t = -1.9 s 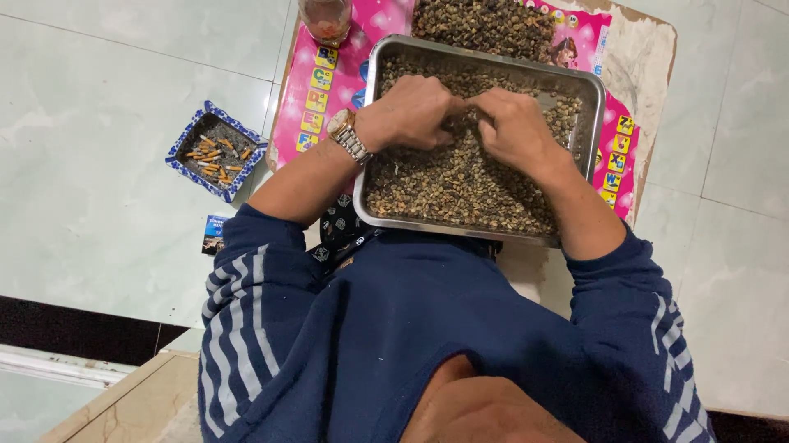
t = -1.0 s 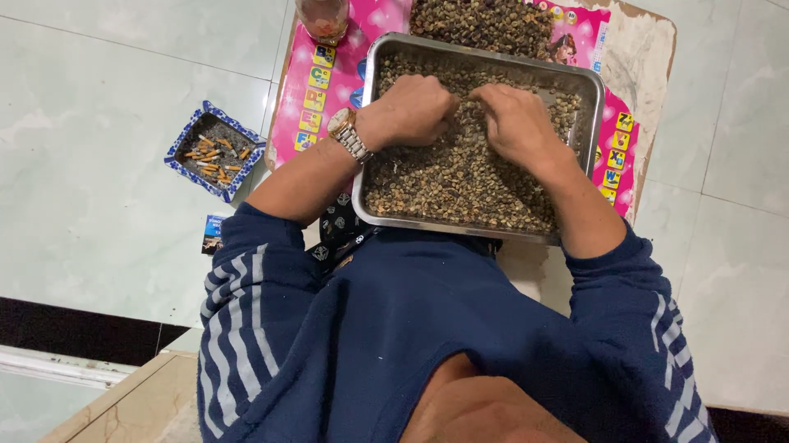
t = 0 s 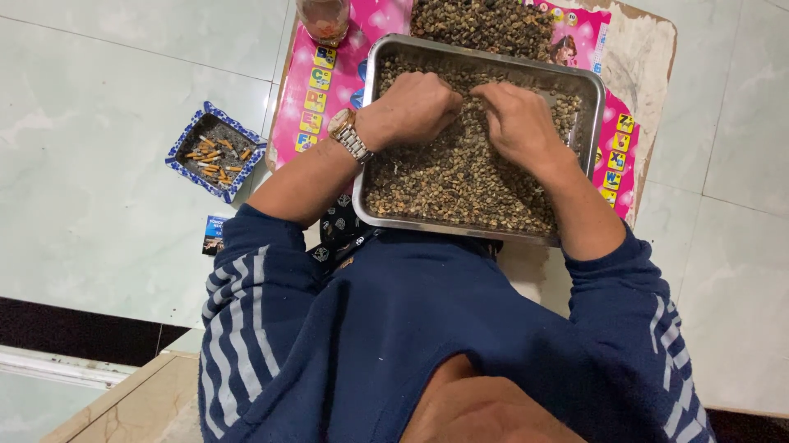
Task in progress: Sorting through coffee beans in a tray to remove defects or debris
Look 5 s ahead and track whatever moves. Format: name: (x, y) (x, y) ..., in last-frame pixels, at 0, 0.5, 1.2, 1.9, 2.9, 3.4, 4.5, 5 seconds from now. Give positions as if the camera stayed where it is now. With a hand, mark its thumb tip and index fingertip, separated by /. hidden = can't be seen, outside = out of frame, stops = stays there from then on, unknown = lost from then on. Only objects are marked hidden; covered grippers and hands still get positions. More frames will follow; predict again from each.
left hand: (446, 112)/(441, 114) (445, 111)/(440, 113) (448, 111)/(439, 113) (446, 112)/(440, 113) (446, 111)/(439, 112) (443, 116)/(437, 117) (439, 105)/(437, 111) (450, 88)/(457, 96)
right hand: (493, 104)/(476, 88) (490, 105)/(477, 89) (490, 103)/(476, 89) (486, 100)/(473, 87) (487, 107)/(474, 92) (500, 81)/(486, 72) (470, 120)/(470, 123) (472, 122)/(473, 121)

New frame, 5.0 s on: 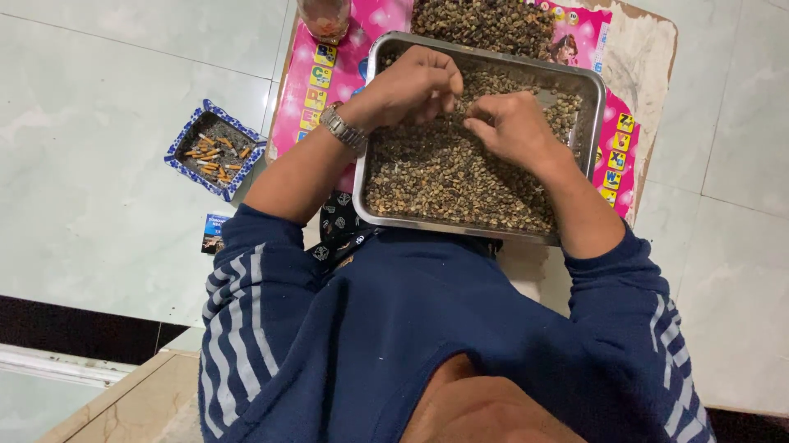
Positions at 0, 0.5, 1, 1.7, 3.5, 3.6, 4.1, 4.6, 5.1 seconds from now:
left hand: (449, 87)/(456, 96) (439, 124)/(445, 113) (443, 113)/(442, 117) (473, 45)/(473, 40) (448, 120)/(449, 118) (444, 117)/(448, 117) (432, 121)/(434, 113) (447, 111)/(446, 114) (435, 127)/(441, 124)
right hand: (472, 121)/(473, 121) (477, 123)/(475, 124) (478, 120)/(482, 128) (486, 105)/(481, 103) unknown

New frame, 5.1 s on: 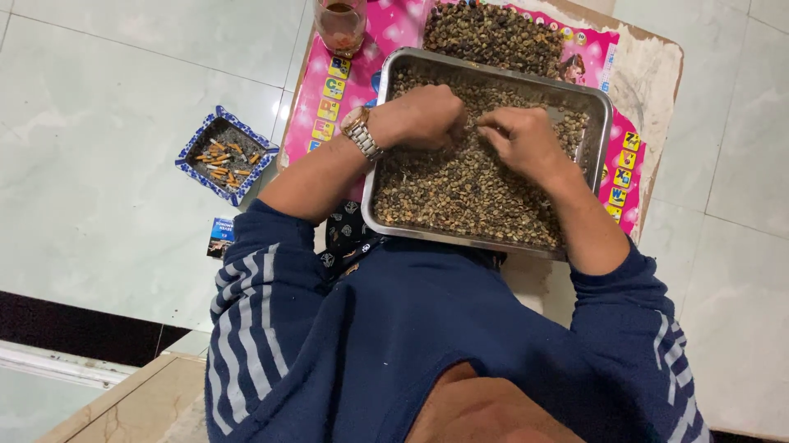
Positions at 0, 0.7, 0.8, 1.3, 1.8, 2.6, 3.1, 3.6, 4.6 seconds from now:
left hand: (447, 141)/(452, 138) (450, 149)/(448, 137) (450, 150)/(448, 135) (448, 148)/(448, 133) (446, 150)/(451, 135) (444, 160)/(452, 139) (445, 123)/(451, 123) (441, 128)/(449, 128) (435, 154)/(445, 131)
right hand: (485, 129)/(479, 125) (485, 129)/(480, 123) (487, 127)/(479, 122) (494, 119)/(483, 116) (495, 121)/(482, 116) (496, 114)/(489, 105) (512, 96)/(500, 95) (523, 96)/(506, 88) (471, 152)/(473, 145)

